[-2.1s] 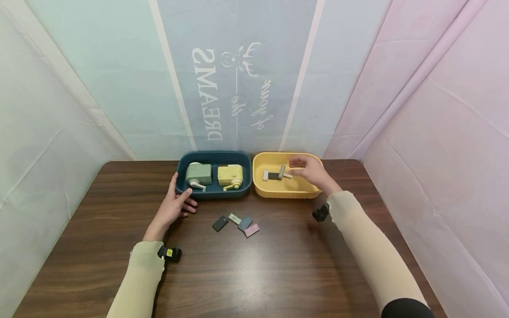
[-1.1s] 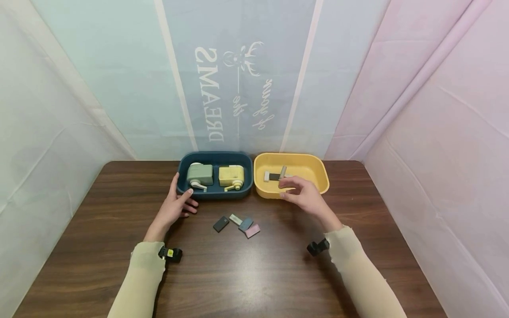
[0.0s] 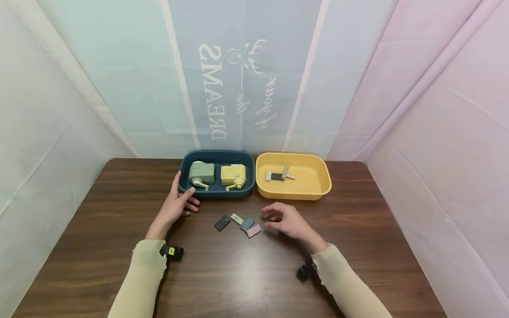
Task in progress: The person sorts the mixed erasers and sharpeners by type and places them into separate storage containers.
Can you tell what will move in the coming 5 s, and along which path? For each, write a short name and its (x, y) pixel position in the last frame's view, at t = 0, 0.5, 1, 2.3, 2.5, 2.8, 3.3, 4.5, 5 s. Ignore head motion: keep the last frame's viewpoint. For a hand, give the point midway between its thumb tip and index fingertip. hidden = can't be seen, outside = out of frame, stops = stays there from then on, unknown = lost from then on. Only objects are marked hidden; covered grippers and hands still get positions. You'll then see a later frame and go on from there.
pink eraser: (254, 231) (254, 231) (254, 230) (255, 231) (257, 229) (258, 224) (264, 217) (285, 195) (289, 186)
right hand: (267, 220) (264, 227) (260, 229) (260, 233) (262, 230) (264, 227) (268, 220) (289, 197) (295, 187)

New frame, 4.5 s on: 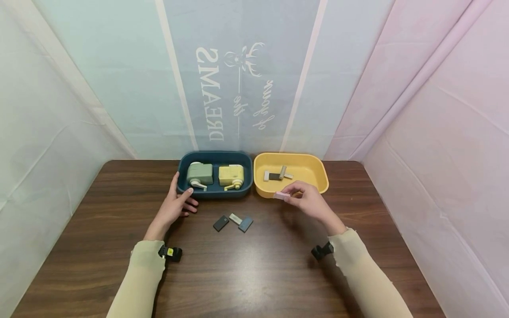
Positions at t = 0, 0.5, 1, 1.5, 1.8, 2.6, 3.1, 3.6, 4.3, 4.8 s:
pink eraser: (282, 196) (287, 187) (288, 181) (289, 175) (288, 171) (283, 166) stops
right hand: (287, 198) (293, 188) (292, 183) (293, 177) (294, 172) (289, 167) (287, 170) (290, 170) (294, 168) (292, 174)

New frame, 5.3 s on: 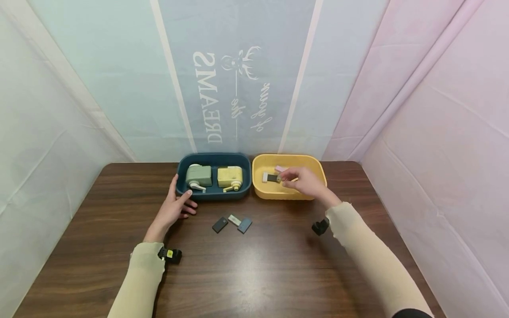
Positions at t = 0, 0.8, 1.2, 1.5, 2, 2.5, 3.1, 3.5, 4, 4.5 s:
right hand: (285, 182) (271, 203) (266, 212) (263, 217) (253, 221) (250, 223) (251, 226) (252, 228) (256, 228) (261, 224)

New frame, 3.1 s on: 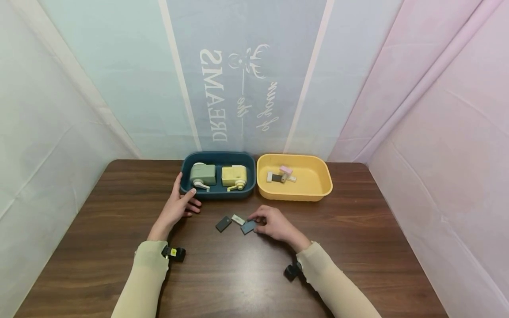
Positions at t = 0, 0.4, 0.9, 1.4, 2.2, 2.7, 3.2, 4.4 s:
blue-gray eraser: (249, 227) (249, 227) (252, 227) (258, 223) (272, 208) (283, 197) (294, 186) (301, 170)
right hand: (255, 227) (255, 229) (259, 229) (265, 225) (279, 212) (289, 200) (301, 189) (308, 173)

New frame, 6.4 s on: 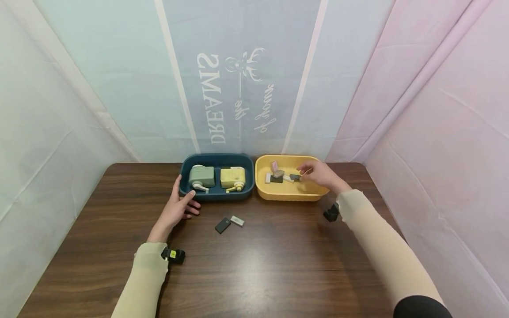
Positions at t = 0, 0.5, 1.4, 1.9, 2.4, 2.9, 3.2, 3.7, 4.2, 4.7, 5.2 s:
pale green eraser: (237, 221) (237, 221) (237, 221) (237, 221) (237, 221) (237, 221) (239, 222) (240, 223) (245, 224) (252, 220) (265, 213)
right hand: (304, 175) (299, 179) (279, 202) (260, 213) (247, 223) (243, 225) (245, 226) (248, 227) (253, 227) (260, 224) (272, 217)

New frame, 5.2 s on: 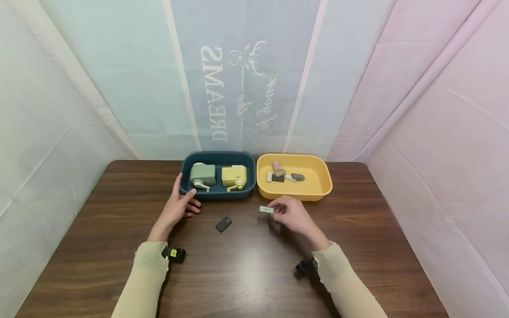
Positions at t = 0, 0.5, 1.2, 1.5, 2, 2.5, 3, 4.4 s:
pale green eraser: (266, 209) (277, 200) (291, 185) (294, 180) (295, 176) (295, 173) (293, 171) (290, 170)
right hand: (274, 213) (285, 203) (299, 187) (302, 183) (304, 178) (303, 175) (301, 173) (299, 172)

